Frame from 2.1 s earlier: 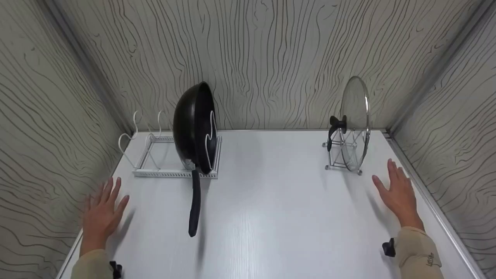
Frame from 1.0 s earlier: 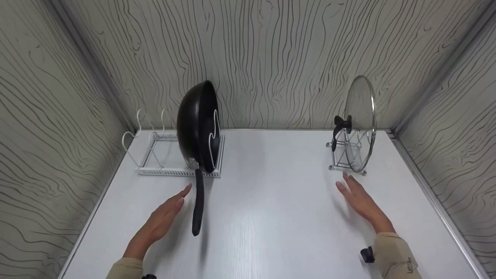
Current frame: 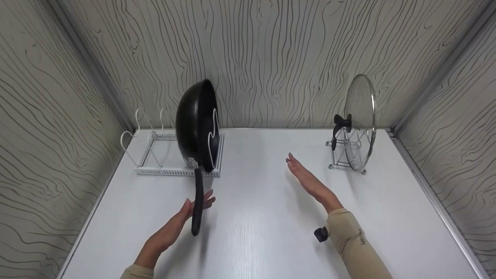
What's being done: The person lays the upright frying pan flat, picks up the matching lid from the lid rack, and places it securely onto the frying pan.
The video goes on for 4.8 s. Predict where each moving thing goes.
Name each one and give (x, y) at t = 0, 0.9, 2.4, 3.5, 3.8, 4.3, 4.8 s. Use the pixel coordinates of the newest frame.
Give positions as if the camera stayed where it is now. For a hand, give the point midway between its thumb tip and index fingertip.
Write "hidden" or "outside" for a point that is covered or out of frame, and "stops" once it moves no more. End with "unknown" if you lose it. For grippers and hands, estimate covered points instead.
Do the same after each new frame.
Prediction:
left hand: (205, 202) (211, 204) (214, 214) (214, 217) (214, 218) stops
right hand: (296, 165) (249, 162) (209, 175) (194, 176) (193, 177) (197, 179) (197, 180)

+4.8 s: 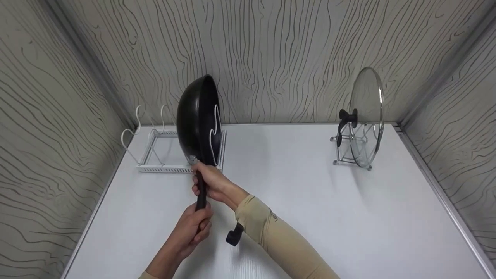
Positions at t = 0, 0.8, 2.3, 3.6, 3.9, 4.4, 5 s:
black frying pan: (198, 119) (196, 114) (191, 103) (189, 95) (188, 93) (188, 88) (188, 84)
left hand: (217, 220) (216, 219) (214, 217) (212, 216) stops
right hand: (199, 178) (197, 176) (192, 172) (190, 170) (190, 168) (188, 166) (188, 164)

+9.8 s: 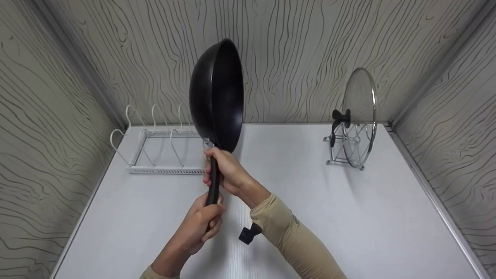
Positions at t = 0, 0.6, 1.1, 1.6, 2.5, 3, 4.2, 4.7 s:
black frying pan: (217, 96) (223, 101) (227, 106) (232, 108) (242, 112) (246, 114) (257, 119) (257, 121)
left hand: (229, 214) (233, 215) (235, 216) (238, 216) (244, 216) (245, 218) (254, 209) (256, 205)
right hand: (213, 165) (218, 166) (222, 167) (226, 168) (233, 170) (235, 170) (248, 165) (246, 167)

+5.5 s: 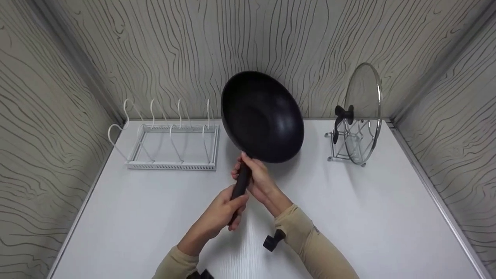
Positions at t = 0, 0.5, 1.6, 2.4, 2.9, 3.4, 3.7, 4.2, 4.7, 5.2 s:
black frying pan: (263, 117) (268, 117) (276, 123) (276, 122) (275, 124) (273, 126) (271, 126) (271, 128) (270, 130) (269, 132)
right hand: (246, 164) (250, 164) (254, 166) (249, 167) (248, 168) (246, 170) (245, 171) stops

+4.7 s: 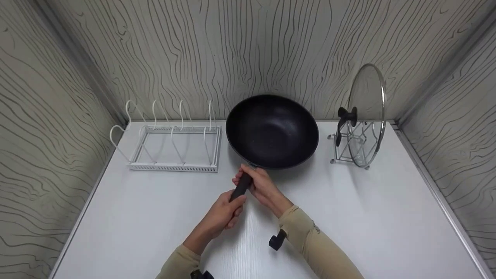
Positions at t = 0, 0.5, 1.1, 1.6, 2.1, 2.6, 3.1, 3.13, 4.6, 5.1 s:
left hand: (250, 207) (250, 207) (249, 207) (249, 207) (248, 207) (246, 207) (243, 208) (243, 208) (240, 207) (239, 207)
right hand: (246, 175) (245, 176) (245, 177) (245, 177) (244, 177) (243, 178) (240, 179) (240, 179) (279, 157) (309, 137)

